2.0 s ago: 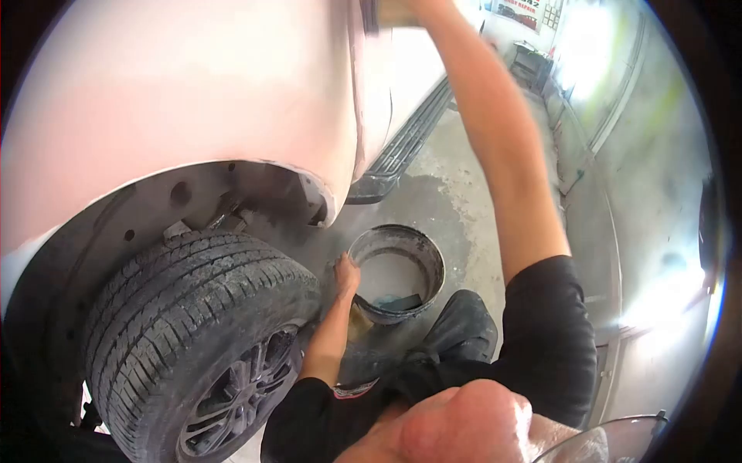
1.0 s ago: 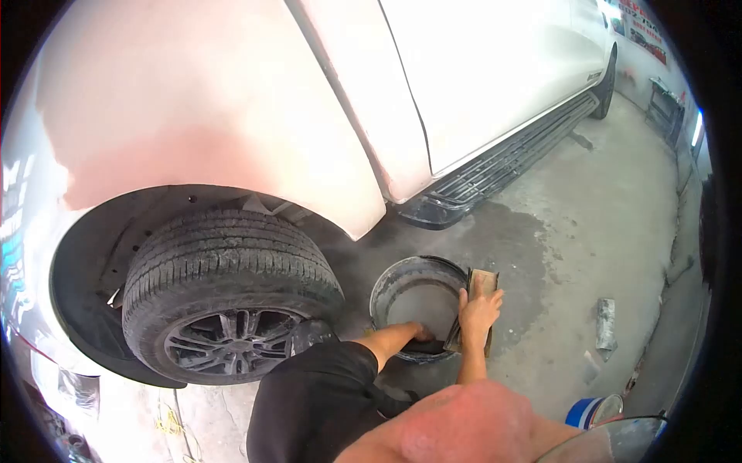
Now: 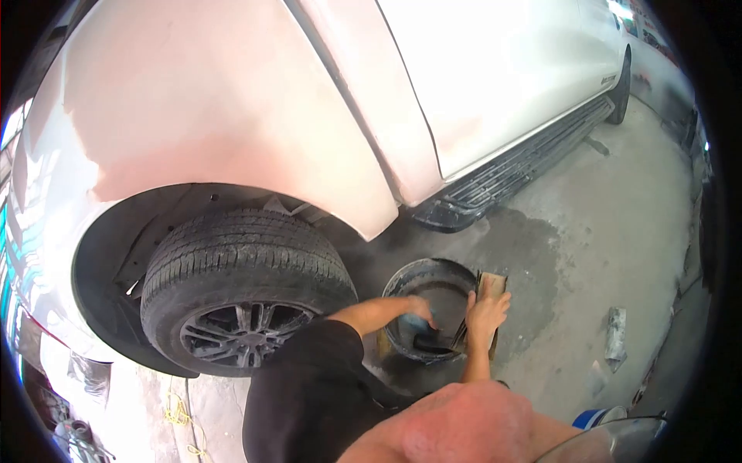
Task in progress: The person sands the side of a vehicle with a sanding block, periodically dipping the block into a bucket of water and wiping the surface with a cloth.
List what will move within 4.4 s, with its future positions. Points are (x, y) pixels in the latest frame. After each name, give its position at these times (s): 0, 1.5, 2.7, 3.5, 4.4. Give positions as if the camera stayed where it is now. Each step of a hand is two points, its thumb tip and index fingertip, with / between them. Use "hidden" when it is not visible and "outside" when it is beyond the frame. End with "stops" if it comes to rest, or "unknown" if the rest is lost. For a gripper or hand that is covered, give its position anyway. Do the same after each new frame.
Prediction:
wooden sanding block with sandpaper: (487, 306) (487, 305) hidden (334, 64) (348, 34)
small blue cloth: (413, 323) hidden (405, 290) stops
left hand: (428, 328)/(423, 318) (328, 30)/(332, 3) (405, 297)/(406, 284) stops
right hand: (474, 296)/(490, 279) (473, 296)/(490, 279) (432, 335)/(440, 330) (321, 69)/(302, 32) (311, 13)/outside

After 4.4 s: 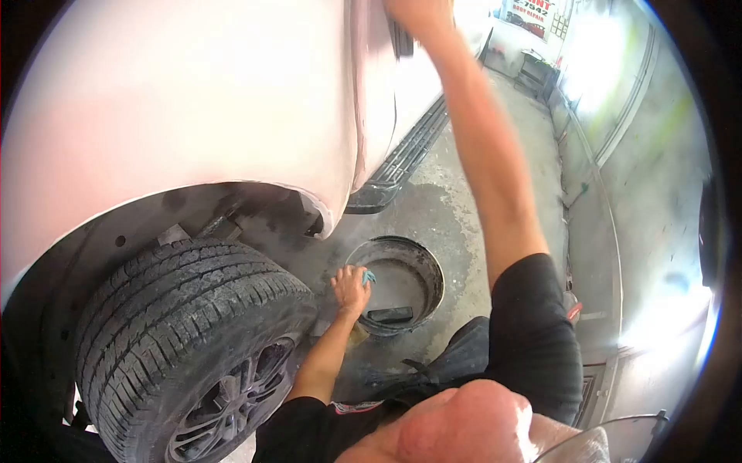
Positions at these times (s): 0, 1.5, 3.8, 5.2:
wooden sanding block with sandpaper: (410, 17) outside outside (393, 77)
right hand: outside outside outside (361, 45)/(365, 15)

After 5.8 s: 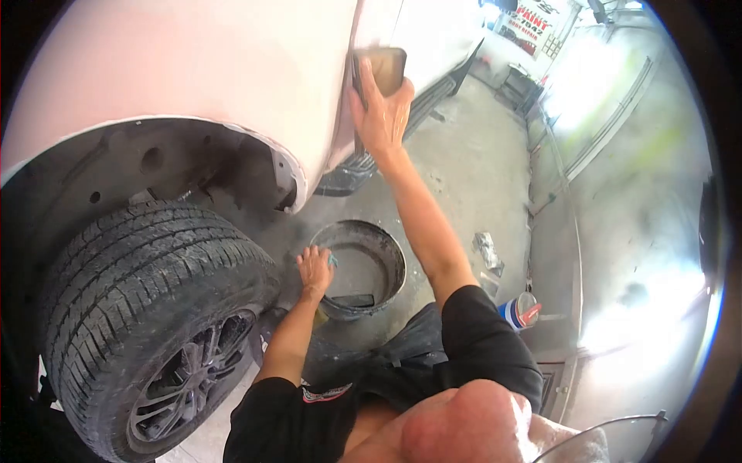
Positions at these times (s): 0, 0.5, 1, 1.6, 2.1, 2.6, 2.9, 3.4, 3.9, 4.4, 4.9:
wooden sanding block with sandpaper: (380, 88) (386, 46) (401, 17) (417, 10) (431, 5) (403, 3) (402, 19) (412, 11) outside (377, 162) (387, 256)
right hand: (353, 91)/(362, 62) (359, 48)/(367, 18) (368, 14)/outside unknown

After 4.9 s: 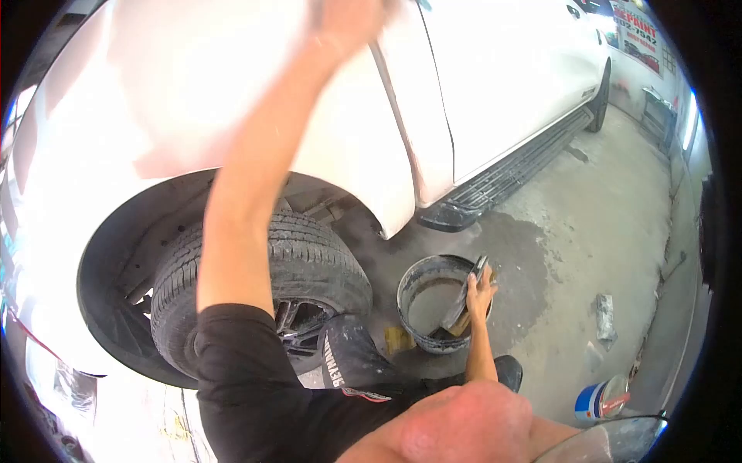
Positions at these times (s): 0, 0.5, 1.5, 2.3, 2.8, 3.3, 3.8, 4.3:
wooden sanding block with sandpaper: (473, 296) (469, 297) (492, 299) (493, 297) (494, 296) (492, 295) (461, 315) (465, 313)
left hand: outside outside (456, 175)/(441, 142) unknown
right hand: (470, 277)/(485, 263) (465, 282)/(479, 268) (480, 292)/(494, 275) unknown

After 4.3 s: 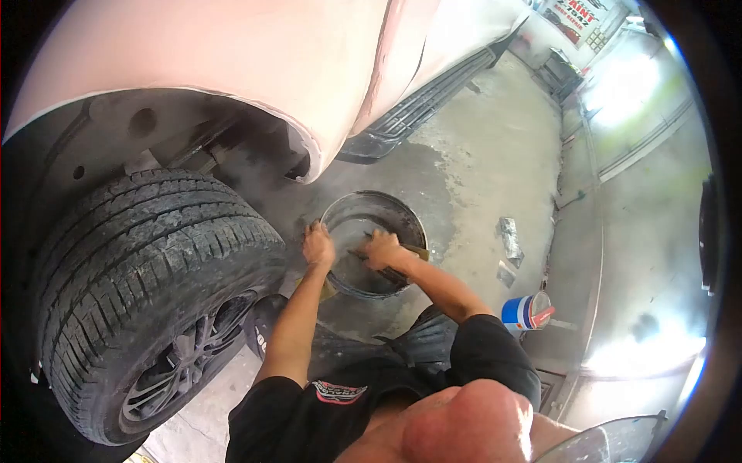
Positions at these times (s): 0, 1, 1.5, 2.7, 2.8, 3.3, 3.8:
wooden sanding block with sandpaper: (397, 255) (413, 80) (413, 86) (422, 52) (446, 3) outside outside
right hand: (368, 263)/(370, 247) (389, 86)/(391, 60) (390, 93)/(392, 68) (387, 47)/(404, 5) (406, 3)/outside unknown

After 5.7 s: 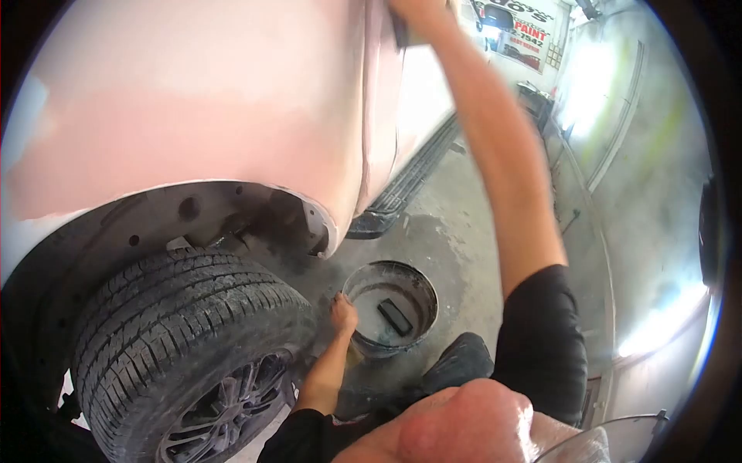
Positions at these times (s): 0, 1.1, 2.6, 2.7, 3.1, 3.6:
wooden sanding block with sandpaper: (412, 19) (400, 80) (419, 29) (417, 28) (402, 38) (407, 49)
right hand: outside (373, 83)/(377, 51) outside outside (373, 5)/outside (378, 8)/outside

